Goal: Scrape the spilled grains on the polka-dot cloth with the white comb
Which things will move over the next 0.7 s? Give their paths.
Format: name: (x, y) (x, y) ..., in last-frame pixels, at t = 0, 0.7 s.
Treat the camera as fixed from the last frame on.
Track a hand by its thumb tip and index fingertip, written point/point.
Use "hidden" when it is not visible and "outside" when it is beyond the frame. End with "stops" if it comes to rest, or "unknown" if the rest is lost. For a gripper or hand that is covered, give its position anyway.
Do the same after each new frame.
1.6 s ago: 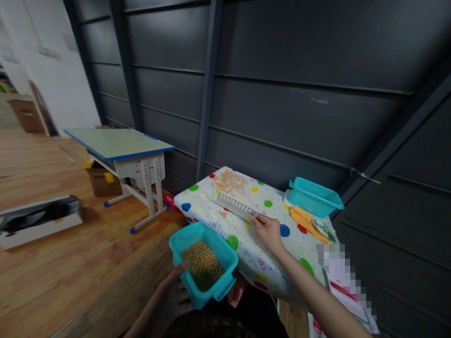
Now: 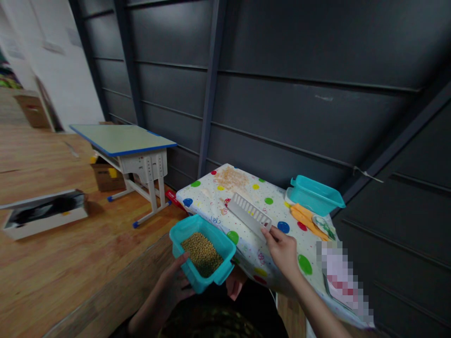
white slotted comb scraper: (249, 215) (241, 231)
right hand: (263, 228)/(259, 231) (256, 249)/(250, 249)

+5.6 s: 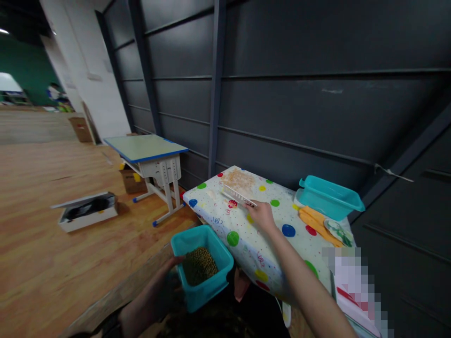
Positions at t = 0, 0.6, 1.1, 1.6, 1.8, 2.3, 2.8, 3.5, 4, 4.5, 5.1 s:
white slotted comb scraper: (238, 196) (236, 201) (235, 206) (252, 206) (250, 215) (253, 223) (247, 234) (247, 221) (242, 214) (244, 205) (232, 209)
teal tub with yellow beans: (202, 266) (202, 251) (211, 260) (221, 263) (221, 262) (219, 260) (219, 259) (216, 256) (214, 254) stops
left hand: (186, 254)/(195, 263) (188, 249)/(198, 256) (196, 254)/(208, 264) (205, 258)/(216, 266) (208, 257)/(217, 265) (207, 256)/(213, 264) (206, 255)/(212, 262) (202, 251)/(209, 259) (200, 249)/(207, 258) stops
right hand: (245, 203)/(243, 204) (245, 207)/(239, 204) (245, 211)/(238, 207) (257, 216)/(258, 221) (258, 226)/(259, 234) (256, 236)/(256, 243) (252, 246)/(252, 258) (253, 232)/(254, 242) (247, 227)/(248, 236) (249, 217)/(250, 224) (242, 215)/(239, 215)

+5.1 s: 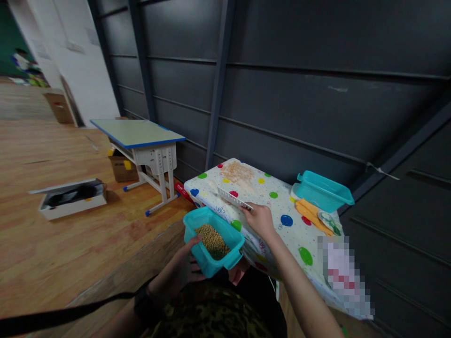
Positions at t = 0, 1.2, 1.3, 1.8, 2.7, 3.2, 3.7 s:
white slotted comb scraper: (234, 200) (241, 218) (242, 220) (243, 228) (262, 191) (255, 196) (255, 201)
teal tub with yellow beans: (213, 241) (217, 245) (218, 244) (218, 245) (211, 252) (214, 250) (215, 249)
left hand: (201, 236)/(207, 245) (205, 238)/(212, 249) (204, 238)/(212, 250) (204, 240)/(211, 250) (198, 244)/(202, 256) (199, 242)/(205, 253) (200, 241)/(206, 252)
right hand: (243, 207)/(240, 206) (251, 229)/(247, 230) (251, 233)/(246, 235) (250, 236)/(249, 251) (271, 200)/(272, 203) (263, 204)/(264, 207) (261, 209)/(263, 215)

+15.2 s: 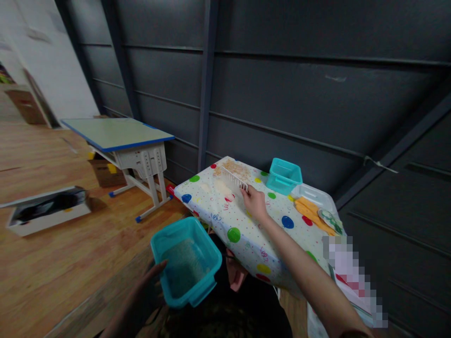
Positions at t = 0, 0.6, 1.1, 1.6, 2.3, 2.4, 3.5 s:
white slotted comb scraper: (234, 180) (228, 174) (219, 186) (220, 194) hidden hidden (233, 193)
right hand: (243, 190)/(242, 195) (237, 181)/(235, 181) (233, 191)/(227, 189) (233, 195)/(233, 196) unknown

